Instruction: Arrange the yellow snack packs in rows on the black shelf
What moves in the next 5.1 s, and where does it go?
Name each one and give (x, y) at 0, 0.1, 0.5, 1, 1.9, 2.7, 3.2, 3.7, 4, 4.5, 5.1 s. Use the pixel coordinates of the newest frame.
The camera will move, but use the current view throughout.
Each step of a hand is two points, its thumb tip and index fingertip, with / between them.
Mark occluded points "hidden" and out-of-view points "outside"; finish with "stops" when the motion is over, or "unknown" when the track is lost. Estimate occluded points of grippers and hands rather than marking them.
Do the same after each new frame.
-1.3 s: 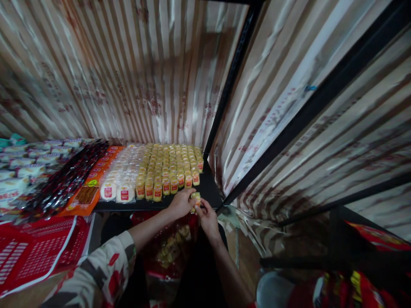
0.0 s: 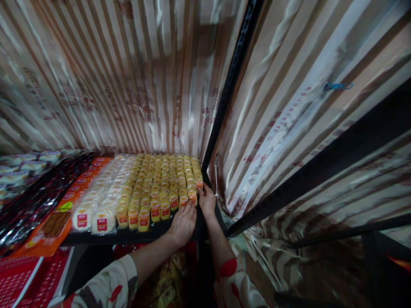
yellow snack pack with red label: hidden hidden hidden hidden hidden hidden (156, 278) (172, 262) (181, 252) (194, 224) (203, 193)
left hand: (193, 218)/(196, 210) (193, 219)/(196, 209) (194, 225)/(198, 212) (193, 239)/(198, 226) unknown

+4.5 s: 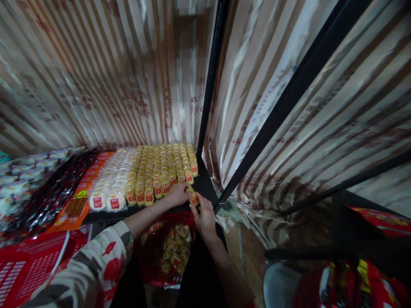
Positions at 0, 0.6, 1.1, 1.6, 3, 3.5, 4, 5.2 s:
yellow snack pack with red label: (192, 196) (199, 173) stops
yellow snack pack with red label: hidden hidden hidden hidden hidden hidden (158, 243) (180, 213)
left hand: (189, 193)/(192, 193) (192, 187)/(199, 181) (190, 188)/(196, 182) (190, 195)/(196, 190) unknown
right hand: (193, 205)/(195, 193) (198, 177)/(201, 172) (198, 177)/(198, 172) (198, 179)/(202, 173) (159, 261)/(158, 262) (163, 254)/(157, 254) (168, 247)/(162, 239) (191, 213)/(189, 210)

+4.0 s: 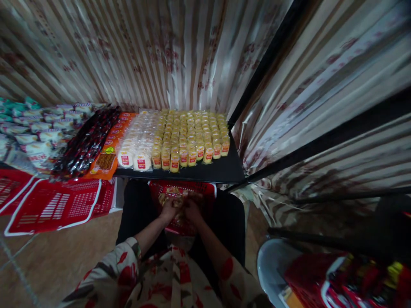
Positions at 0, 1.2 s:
yellow snack pack with red label: (178, 204) (211, 185)
left hand: (179, 209)/(179, 201) (202, 179)/(205, 181)
right hand: (187, 209)/(181, 202) (225, 188)/(219, 184)

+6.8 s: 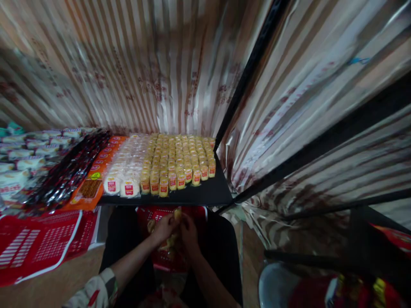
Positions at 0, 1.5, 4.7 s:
yellow snack pack with red label: (177, 216) (218, 140) (214, 144)
left hand: (178, 219)/(177, 222) (218, 139)/(216, 139) (161, 230)/(160, 234)

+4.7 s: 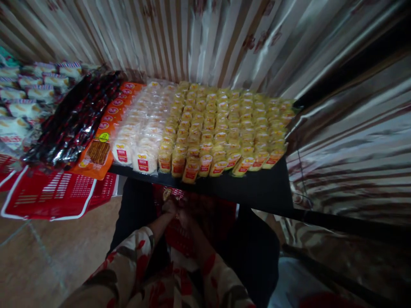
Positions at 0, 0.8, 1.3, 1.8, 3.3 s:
yellow snack pack with red label: hidden (178, 216) (185, 225) (235, 220) hidden

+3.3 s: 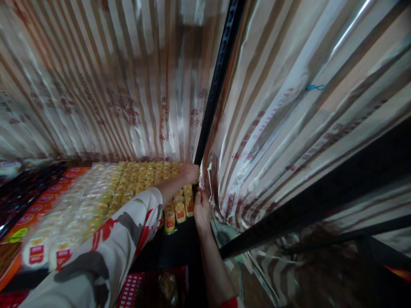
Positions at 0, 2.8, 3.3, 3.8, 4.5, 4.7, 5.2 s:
yellow snack pack with red label: hidden hidden outside outside (132, 295) (148, 277) (184, 206)

